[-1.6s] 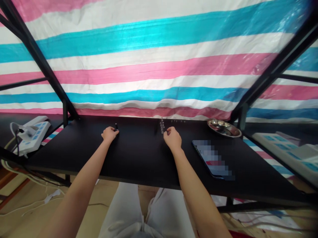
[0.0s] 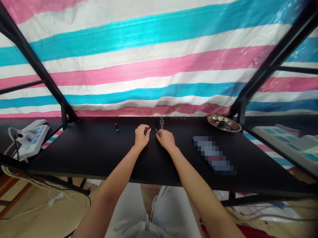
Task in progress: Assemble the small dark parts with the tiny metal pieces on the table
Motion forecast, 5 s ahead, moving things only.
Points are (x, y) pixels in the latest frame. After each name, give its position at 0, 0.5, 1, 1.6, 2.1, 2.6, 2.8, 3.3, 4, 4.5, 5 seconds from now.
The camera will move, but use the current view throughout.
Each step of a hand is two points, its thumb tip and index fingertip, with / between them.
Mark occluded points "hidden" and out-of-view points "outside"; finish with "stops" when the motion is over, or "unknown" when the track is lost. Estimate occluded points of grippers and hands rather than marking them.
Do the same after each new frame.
small dark part: (149, 129) (149, 130) (150, 130) (150, 131) (141, 125) (119, 126) stops
tiny metal piece: (157, 130) (157, 132) (158, 133) (154, 133) (142, 129) (120, 130) stops
left hand: (149, 129)/(149, 129) (151, 130)/(151, 129) (152, 131)/(154, 126) (154, 132)/(152, 128) (144, 128)/(143, 129) (122, 129)/(120, 128) (121, 129)/(120, 128) (125, 129)/(123, 131) (155, 129)/(156, 125) (142, 128)/(141, 128) (143, 130)/(141, 129)
right hand: (157, 134)/(158, 135) (158, 135)/(158, 136) (158, 135)/(159, 136) (154, 135)/(156, 137) (152, 135)/(151, 131) (152, 135)/(150, 134) (156, 133)/(155, 132) (160, 134)/(160, 131) (157, 133)/(159, 128) (157, 134)/(155, 132) (158, 128)/(157, 128)

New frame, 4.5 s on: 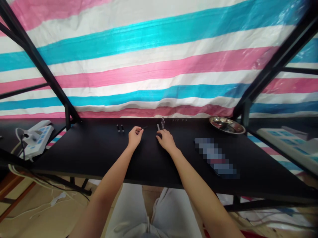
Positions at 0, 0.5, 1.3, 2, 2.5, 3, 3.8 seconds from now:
small dark part: (142, 130) (146, 129) (147, 132) (138, 129) (127, 127) stops
tiny metal piece: (158, 127) (154, 128) (152, 134) (137, 133) (127, 130) stops
left hand: (143, 129)/(142, 129) (144, 131)/(143, 130) (149, 132)/(147, 131) (142, 131)/(140, 132) (129, 129)/(128, 129) (129, 131)/(127, 132) (157, 129)/(159, 123)
right hand: (158, 135)/(157, 133) (159, 129)/(158, 129) (154, 130)/(155, 131) (152, 132)/(152, 133) (151, 133)/(152, 134) (160, 130)/(160, 131) (163, 128)/(164, 127)

